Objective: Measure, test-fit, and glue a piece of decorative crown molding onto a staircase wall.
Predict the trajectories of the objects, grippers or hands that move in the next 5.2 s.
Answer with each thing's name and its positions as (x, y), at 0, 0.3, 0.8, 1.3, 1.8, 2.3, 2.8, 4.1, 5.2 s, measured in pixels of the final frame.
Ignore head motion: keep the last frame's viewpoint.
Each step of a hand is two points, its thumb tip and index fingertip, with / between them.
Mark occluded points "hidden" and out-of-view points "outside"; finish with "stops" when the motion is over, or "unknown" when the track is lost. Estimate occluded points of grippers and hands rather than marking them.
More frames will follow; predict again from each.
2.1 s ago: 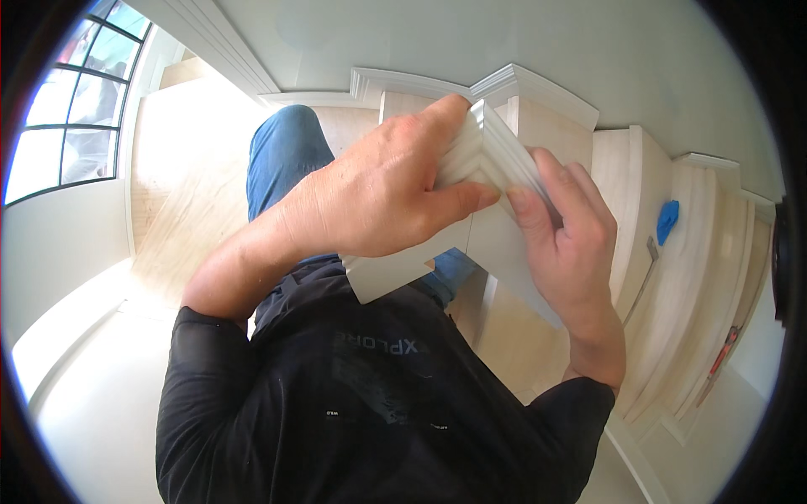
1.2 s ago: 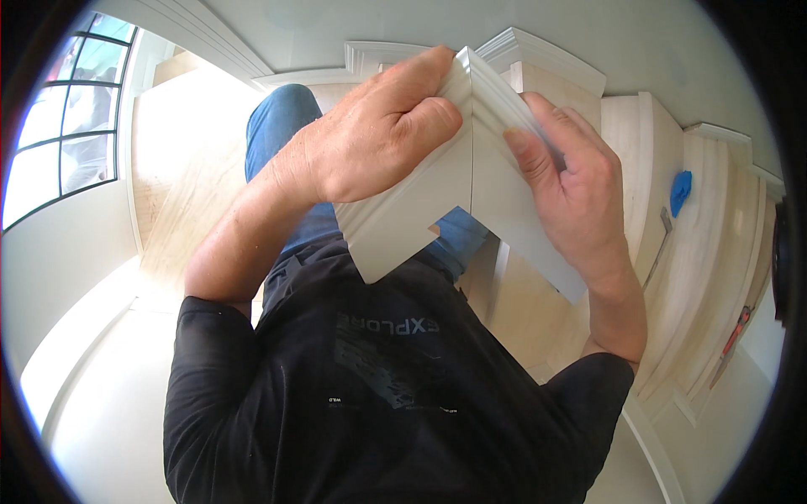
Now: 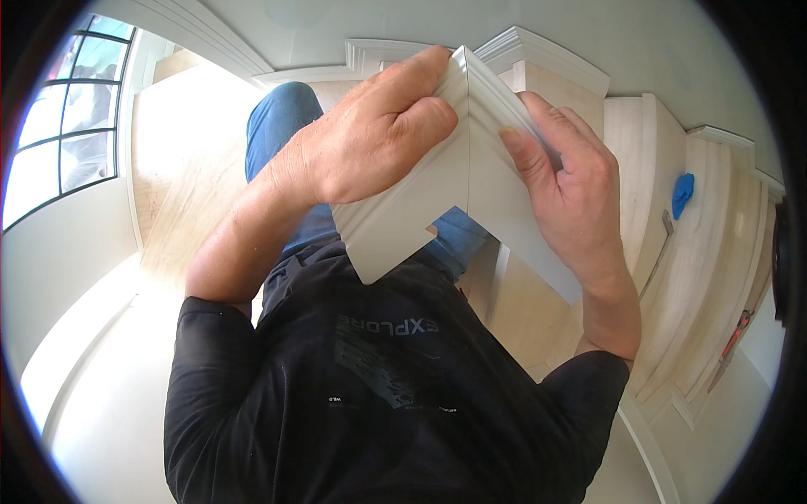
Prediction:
short notched white molding piece: (403, 204) (404, 205) (403, 204) (405, 203) (405, 208) (406, 208) (406, 205) (575, 49) (624, 80)
long mitered white molding piece: (511, 202) (511, 201) (511, 203) (514, 202) (513, 205) (512, 207) (516, 205) (634, 270) (633, 298)
left hand: (448, 109)/(444, 73) (447, 108)/(442, 68) (444, 109)/(447, 72) (448, 108)/(451, 70) (453, 116)/(452, 75) (453, 116)/(455, 77) (450, 116)/(448, 74) (640, 48)/(632, 29) (652, 81)/(654, 75)
right hand: (502, 135)/(518, 101) (502, 135)/(518, 101) (503, 137)/(518, 100) (506, 135)/(520, 101) (506, 140)/(520, 103) (503, 142)/(521, 106) (503, 141)/(519, 104) (665, 236)/(665, 234) (673, 164)/(666, 160)

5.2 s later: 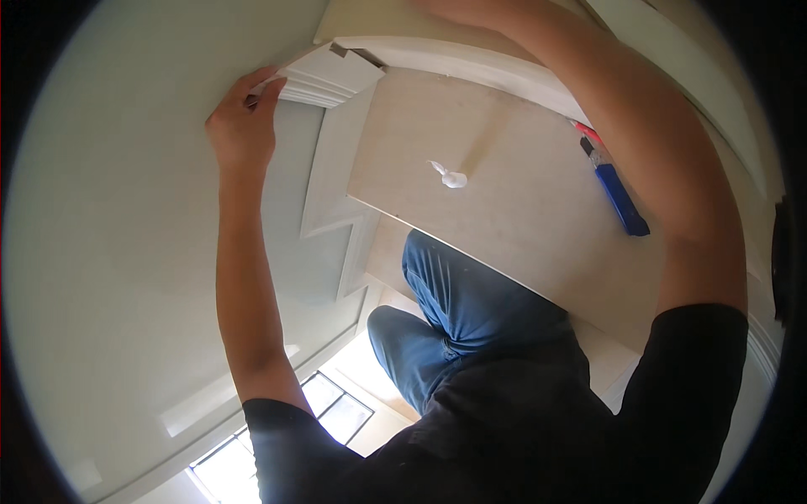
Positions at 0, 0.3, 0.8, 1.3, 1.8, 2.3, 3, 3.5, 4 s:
left hand: (279, 81)/(271, 73) (282, 78)/(270, 69) (273, 93)/(282, 69) (273, 91)/(289, 66) (277, 91)/(296, 59) (281, 94)/(303, 59) (355, 130)/(362, 98) (358, 132)/(362, 95) (352, 135)/(358, 95)

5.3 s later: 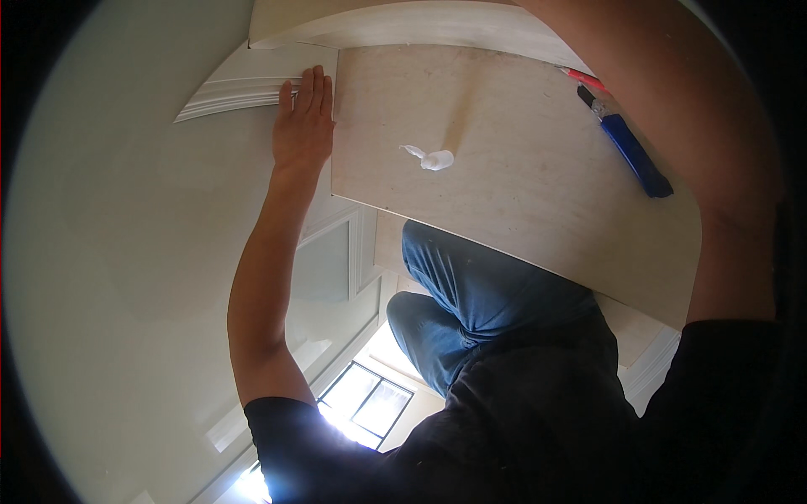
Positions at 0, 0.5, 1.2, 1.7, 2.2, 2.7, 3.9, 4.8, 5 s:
short notched white molding piece: (258, 79) (258, 79) (258, 79) (258, 79) (258, 79) (255, 71) (277, 80) (266, 85) (264, 78)
right hand: outside outside outside outside outside (240, 79)/(231, 41) (240, 53)/(241, 39) (232, 57)/(228, 49) (244, 37)/(239, 34)

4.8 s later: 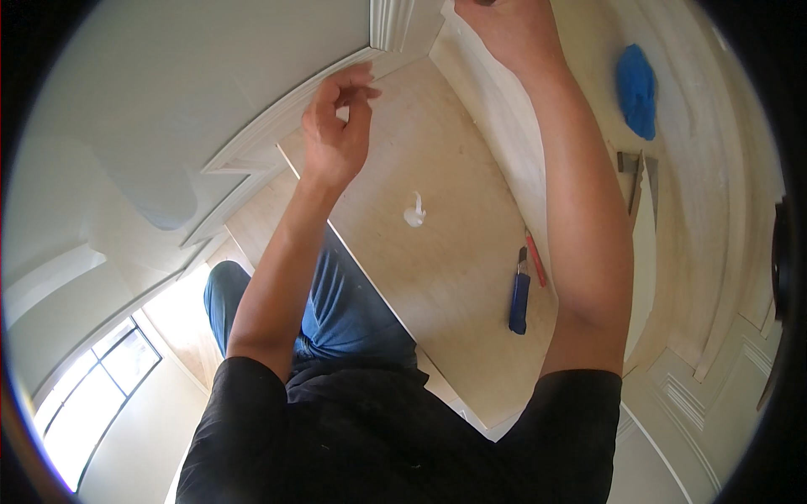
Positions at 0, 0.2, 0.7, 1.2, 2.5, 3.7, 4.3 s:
long mitered white molding piece: (644, 252) (644, 252) (644, 252) (644, 252) outside outside outside
left hand: (356, 97)/(365, 79) (348, 144)/(358, 136) (361, 157)/(373, 153) (349, 143)/(360, 141) outside outside outside
right hand: outside outside outside (610, 207)/(660, 187) (627, 121)/(662, 109) (642, 115)/(669, 100) (640, 112)/(669, 99)

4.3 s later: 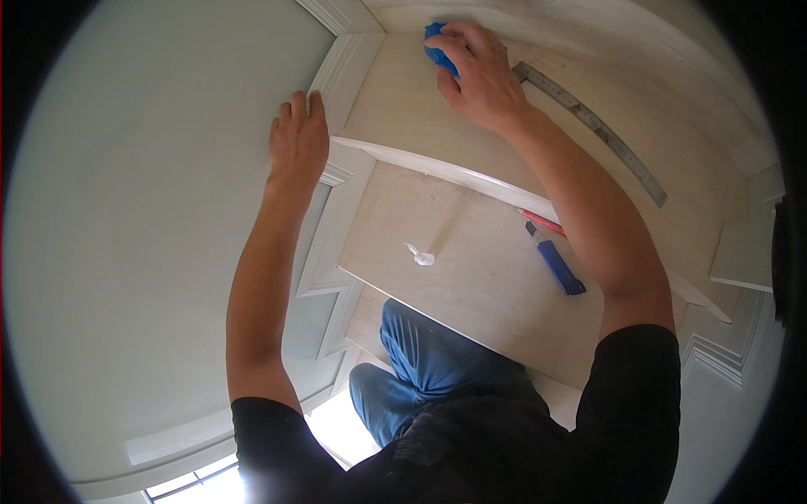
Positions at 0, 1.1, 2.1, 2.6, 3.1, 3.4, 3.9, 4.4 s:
long mitered white molding piece: (342, 78) (315, 113) hidden hidden hidden hidden hidden hidden
left hand: (311, 120)/(312, 95) (342, 188)/(337, 163) (367, 205)/(368, 186) (388, 238)/(390, 232) stops
right hand: (447, 69)/(432, 42) (457, 77)/(442, 44) (454, 64)/(452, 44) (473, 54)/(465, 39) (477, 51)/(469, 37) (477, 52)/(468, 39) (467, 69)/(466, 54) (461, 69)/(459, 58)

